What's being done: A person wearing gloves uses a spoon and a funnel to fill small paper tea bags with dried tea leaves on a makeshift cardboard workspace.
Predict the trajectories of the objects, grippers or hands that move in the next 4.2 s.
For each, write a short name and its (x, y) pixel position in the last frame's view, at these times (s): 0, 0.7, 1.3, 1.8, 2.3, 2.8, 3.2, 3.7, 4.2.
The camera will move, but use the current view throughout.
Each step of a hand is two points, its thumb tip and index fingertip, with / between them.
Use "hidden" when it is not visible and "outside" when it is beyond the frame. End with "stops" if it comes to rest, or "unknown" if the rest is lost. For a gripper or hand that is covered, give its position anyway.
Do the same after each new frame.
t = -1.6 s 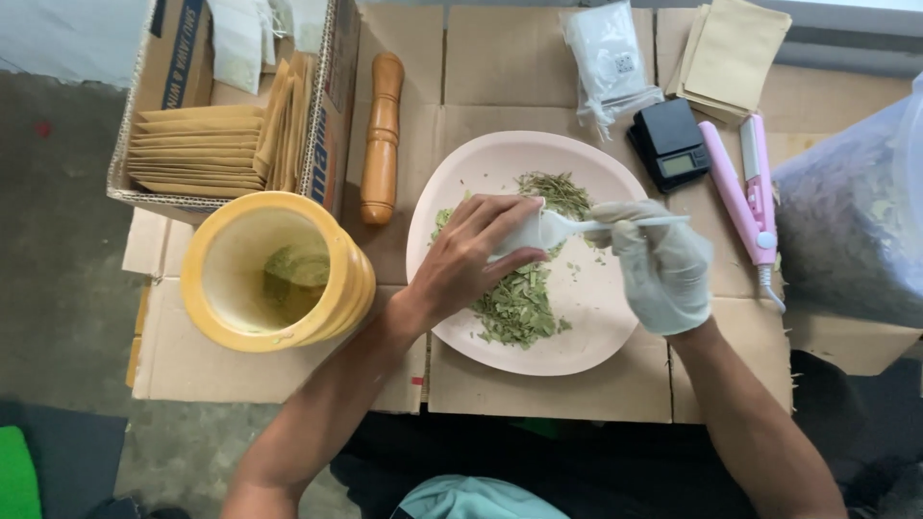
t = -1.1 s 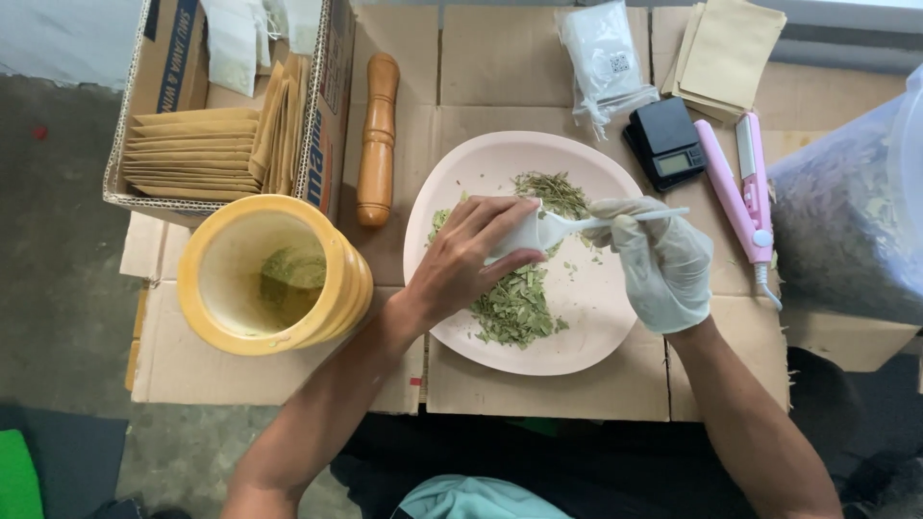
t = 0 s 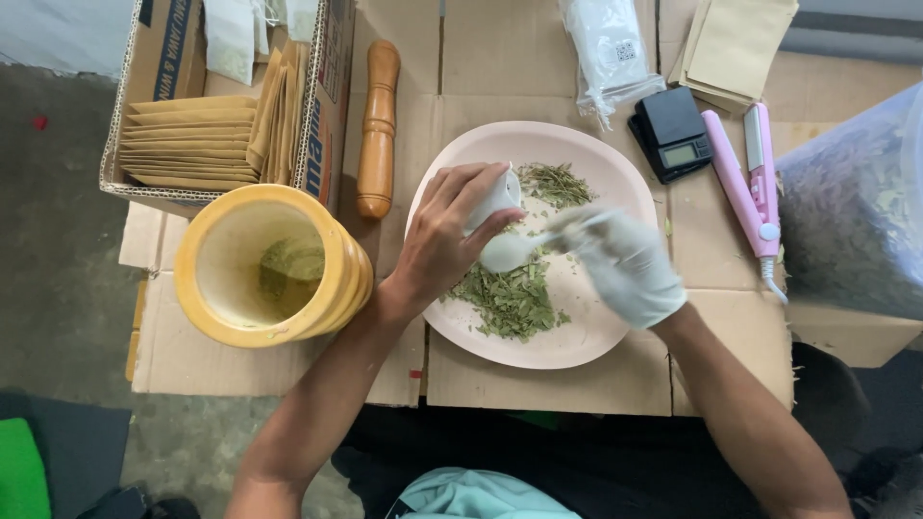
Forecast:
white plastic spoon: (542, 238) (551, 220) (598, 192) (570, 214) (575, 206) (605, 191) (636, 177) (605, 195) (586, 210)
small white tea bag: (495, 199) (492, 196) (495, 200) (497, 200) (497, 197) (499, 195) (504, 208) (515, 219) (522, 227)
left hand: (521, 217)/(508, 165) (517, 213)/(502, 162) (517, 216)/(505, 166) (518, 218)/(509, 168) (517, 215)/(507, 165) (517, 217)/(507, 165) (523, 234)/(515, 174) (540, 239)/(537, 186) (548, 253)/(544, 191)
right hand: (554, 230)/(543, 230) (563, 214)/(551, 207) (629, 177)/(612, 175) (593, 192)/(580, 209) (611, 180)/(591, 189) (652, 157)/(622, 165) (696, 153)/(665, 154) (647, 174)/(618, 181) (612, 195)/(591, 194)

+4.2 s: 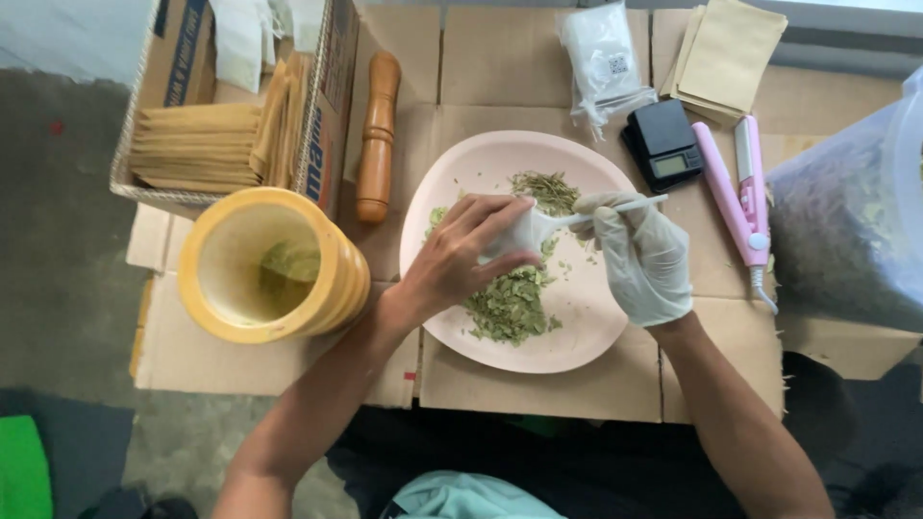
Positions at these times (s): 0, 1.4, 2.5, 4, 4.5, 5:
white plastic spoon: (577, 219) (602, 211) (568, 222) (562, 208) (617, 227) (580, 214)
small white tea bag: (515, 235) (502, 223) (488, 198) stops
left hand: (540, 261)/(536, 200) (524, 243)/(523, 197) (505, 212)/(495, 171) stops
right hand: (602, 205)/(582, 203) (641, 196)/(615, 198) (597, 213)/(590, 204) (586, 191)/(575, 204) (633, 187)/(624, 194) (598, 195)/(590, 195)

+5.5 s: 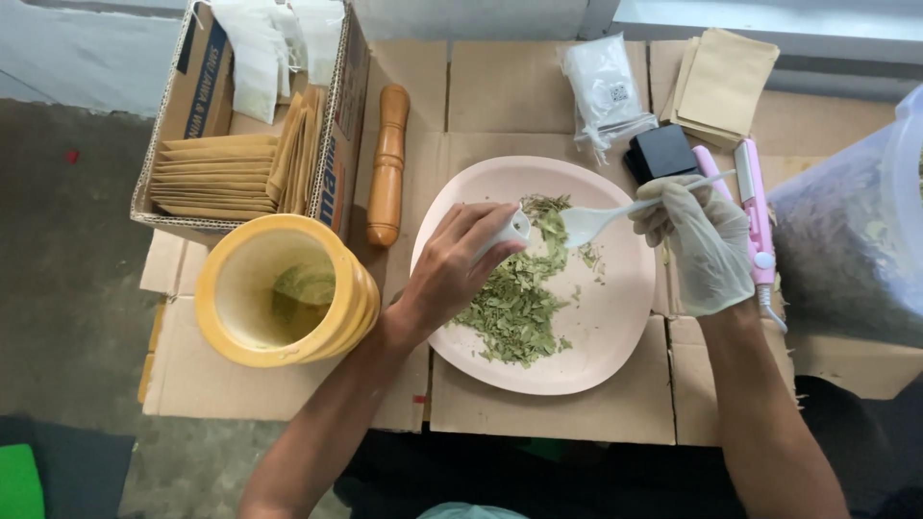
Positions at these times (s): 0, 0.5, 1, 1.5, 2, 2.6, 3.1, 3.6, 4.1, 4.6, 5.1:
white plastic spoon: (629, 208) (606, 227) (599, 231) (597, 243) (582, 222) (591, 213) (619, 225) (569, 233) (584, 223) (615, 198) (614, 203)
small white tea bag: (506, 232) (524, 248) (528, 253) (534, 258) (536, 254) (522, 247) (509, 234) (507, 234) (507, 230) (516, 239) (514, 243)
left hand: (521, 252)/(514, 205) (537, 259)/(538, 220) (545, 276)/(544, 227) (547, 282)/(551, 234) (546, 278)/(547, 228) (539, 267)/(537, 218) (525, 256)/(516, 205) (524, 251)/(521, 205) (525, 248)/(518, 203) (533, 259)/(528, 213) (531, 260)/(524, 213)
right hand: (671, 183)/(646, 193) (635, 214)/(615, 214) (627, 215)/(607, 212) (592, 237)/(576, 235) (590, 209)/(572, 206) (621, 187)/(597, 197) (645, 194)/(624, 210) (582, 210)/(574, 228) (618, 194)/(603, 206) (661, 177)/(633, 178) (662, 179)/(631, 182)

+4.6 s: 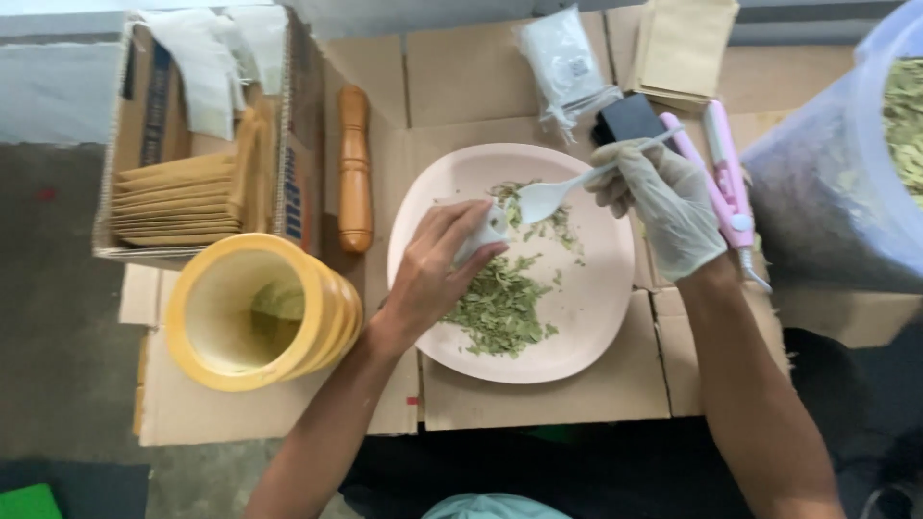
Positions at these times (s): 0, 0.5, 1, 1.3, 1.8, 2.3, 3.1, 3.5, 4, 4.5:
white plastic spoon: (583, 177) (582, 183) (589, 180) (558, 206) (559, 215) (572, 208) (539, 238) (563, 212) (565, 201) (554, 227)
small white tea bag: (486, 231) (485, 235) (483, 235) (488, 236) (507, 234) (506, 234) (503, 235) (490, 230) (484, 240) (487, 238)
right hand: (625, 151)/(598, 155) (626, 153)/(597, 159) (634, 151)/(609, 156) (579, 191)/(567, 185) (571, 203)/(556, 204) (604, 181)/(584, 184) (552, 215)/(542, 222) (588, 175)/(571, 188) (596, 176)/(574, 179) (561, 217)/(550, 219)

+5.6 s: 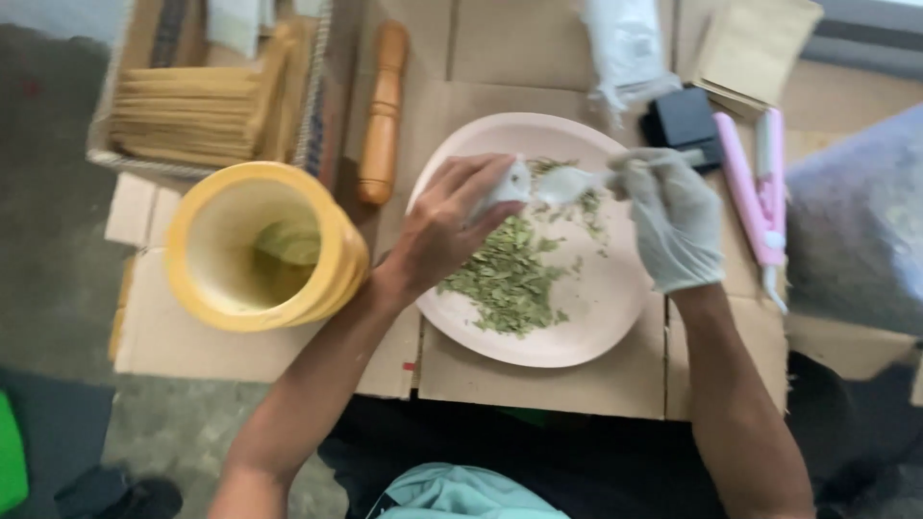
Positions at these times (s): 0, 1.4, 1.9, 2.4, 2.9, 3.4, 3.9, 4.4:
white plastic spoon: (598, 179) (566, 200) (573, 206) (646, 163) (595, 195) (600, 198) (614, 214) (587, 263)
small white tea bag: (505, 187) (510, 186) (512, 189) (515, 197) (524, 208) (524, 205) (504, 192) (505, 196)
left hand: (521, 206)/(517, 158) (522, 207)/(519, 158) (523, 211)/(521, 159) (527, 223)/(521, 163) (540, 233)/(543, 177) (544, 231)/(541, 166) (521, 214)/(515, 156) (520, 213)/(513, 161)
right hand: (630, 165)/(620, 159) (590, 179)/(572, 188) (595, 182)/(576, 193) (700, 136)/(664, 148) (608, 178)/(588, 182) (626, 184)/(603, 184) (639, 185)/(624, 197) (651, 272)/(653, 259)

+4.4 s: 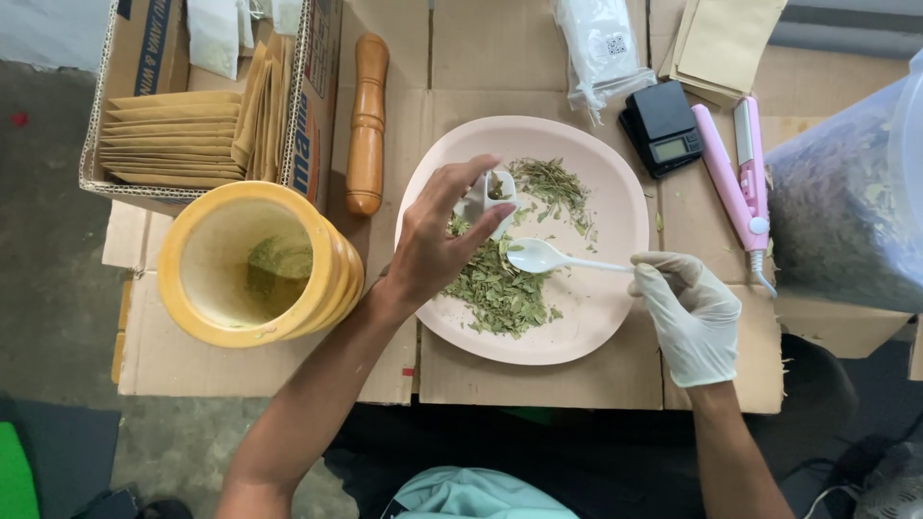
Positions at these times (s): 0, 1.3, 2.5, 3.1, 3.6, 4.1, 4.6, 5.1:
small white tea bag: (492, 199) (512, 212) (522, 207) (534, 205) (541, 202) (555, 185) (550, 188) (552, 203)
left hand: (507, 215)/(498, 164) (492, 189)/(505, 169) (495, 200)/(505, 197) (508, 204)/(510, 194) (520, 212)/(518, 200) (535, 190)/(528, 187) (532, 189)/(523, 199) (539, 198)/(531, 199)
right hand: (639, 267)/(640, 254) (534, 208)/(529, 185) (534, 218)/(551, 177) (521, 210)/(528, 192) (517, 236)/(523, 207) (525, 223)/(535, 195) (531, 213)/(535, 195) (539, 216)/(545, 194)

